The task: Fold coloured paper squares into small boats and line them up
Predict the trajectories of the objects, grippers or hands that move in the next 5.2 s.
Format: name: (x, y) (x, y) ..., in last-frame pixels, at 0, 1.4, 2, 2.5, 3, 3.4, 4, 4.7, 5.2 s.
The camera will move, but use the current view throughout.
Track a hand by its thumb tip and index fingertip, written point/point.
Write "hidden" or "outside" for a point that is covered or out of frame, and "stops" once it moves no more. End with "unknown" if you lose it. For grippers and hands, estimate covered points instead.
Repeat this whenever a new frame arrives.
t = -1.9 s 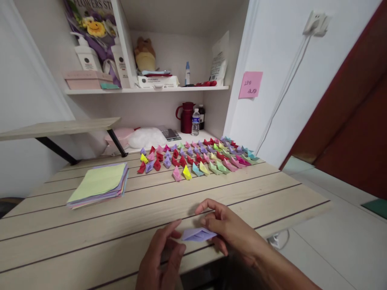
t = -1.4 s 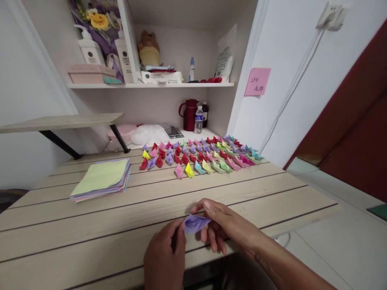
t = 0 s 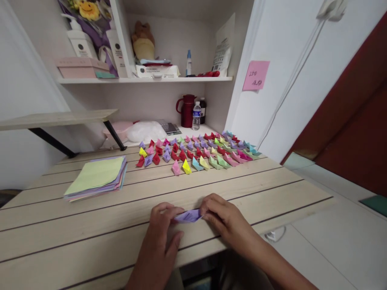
left hand: (176, 231)/(182, 214) (178, 230)/(185, 218) (179, 229)/(183, 228) (180, 228)/(185, 231) (181, 228)/(188, 228) (181, 228)/(188, 230) (179, 229)/(189, 227) (177, 228)/(186, 225) (178, 228)/(187, 233)
right hand: (205, 214)/(202, 220) (204, 218)/(198, 220) (206, 218)/(201, 223) (200, 223)/(194, 222) (201, 221)/(195, 219) (201, 219)/(195, 223) (200, 221)/(194, 226) (207, 216)/(200, 204) (203, 228)/(199, 231)

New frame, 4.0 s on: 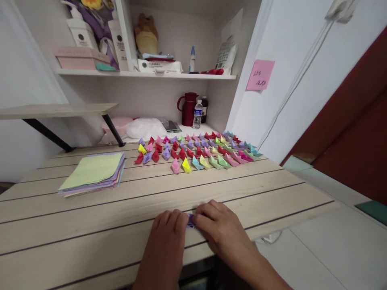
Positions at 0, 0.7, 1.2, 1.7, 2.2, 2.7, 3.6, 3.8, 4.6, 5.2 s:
left hand: (177, 229)/(188, 227) (175, 228)/(185, 225) (176, 228)/(185, 233) (178, 229)/(186, 234) (179, 235)/(182, 235) (178, 234)/(182, 236) (179, 232)/(183, 234) (179, 231)/(183, 234) (179, 234)/(183, 238) (170, 224)/(170, 210)
right hand: (198, 221)/(193, 226) (206, 216)/(199, 204) (202, 229)/(198, 232) (199, 230)/(191, 225) (208, 215)/(202, 210) (206, 216)/(201, 217) (205, 218)/(201, 221) (207, 217)/(199, 210) (216, 221)/(205, 213) (205, 219)/(204, 223)

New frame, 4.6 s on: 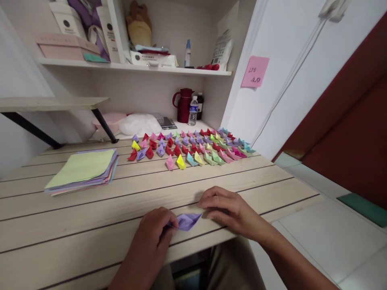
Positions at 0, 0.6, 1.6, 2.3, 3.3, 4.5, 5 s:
purple paper boat: (187, 221) (183, 213) (151, 184) (153, 180) (157, 164) stops
left hand: (172, 230)/(176, 234) (163, 220)/(163, 206) (146, 211)/(147, 197) (155, 187)/(148, 176) (158, 171)/(153, 168) (154, 173)/(151, 165) (153, 171)/(152, 167)
right hand: (208, 216)/(197, 208) (198, 214)/(197, 218) (168, 183)/(166, 183) (184, 156)/(184, 159) (195, 148)/(193, 152) (159, 201)/(154, 202) (158, 200)/(154, 201)

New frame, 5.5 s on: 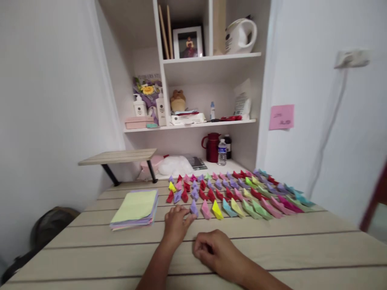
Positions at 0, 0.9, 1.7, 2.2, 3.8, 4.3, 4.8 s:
pale yellow paper square: (135, 205) (135, 205) (136, 207) (137, 206) (180, 277) outside outside
left hand: (192, 217)/(188, 211) (127, 206)/(129, 196) (143, 220)/(139, 209) (141, 215)/(136, 207) unknown
right hand: (201, 256)/(197, 260) (194, 250)/(198, 258) (193, 250)/(199, 259) (193, 250)/(198, 259) outside/(197, 268) outside outside

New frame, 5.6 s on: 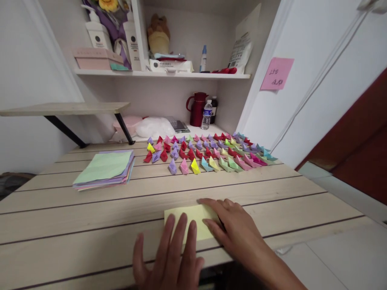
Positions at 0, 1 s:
left hand: (186, 245)/(191, 226) (203, 261)/(204, 234)
right hand: (209, 220)/(200, 203) (211, 229)/(212, 226)

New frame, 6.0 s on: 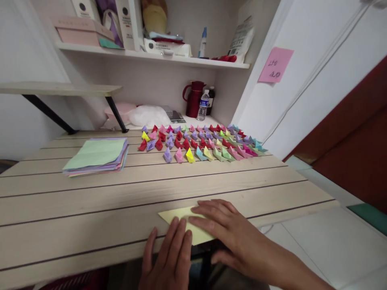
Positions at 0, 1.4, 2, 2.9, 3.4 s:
pale yellow paper square: (189, 225) (189, 221) (187, 217) (186, 214) (192, 221)
left hand: (188, 253)/(193, 234) (187, 246)/(191, 227) (188, 247)/(190, 229) (189, 244)/(193, 223) (187, 241)/(193, 232)
right hand: (210, 264)/(190, 225) (207, 221)/(199, 221) (191, 210)/(197, 208) (205, 227)/(194, 205) (212, 241)/(202, 228)

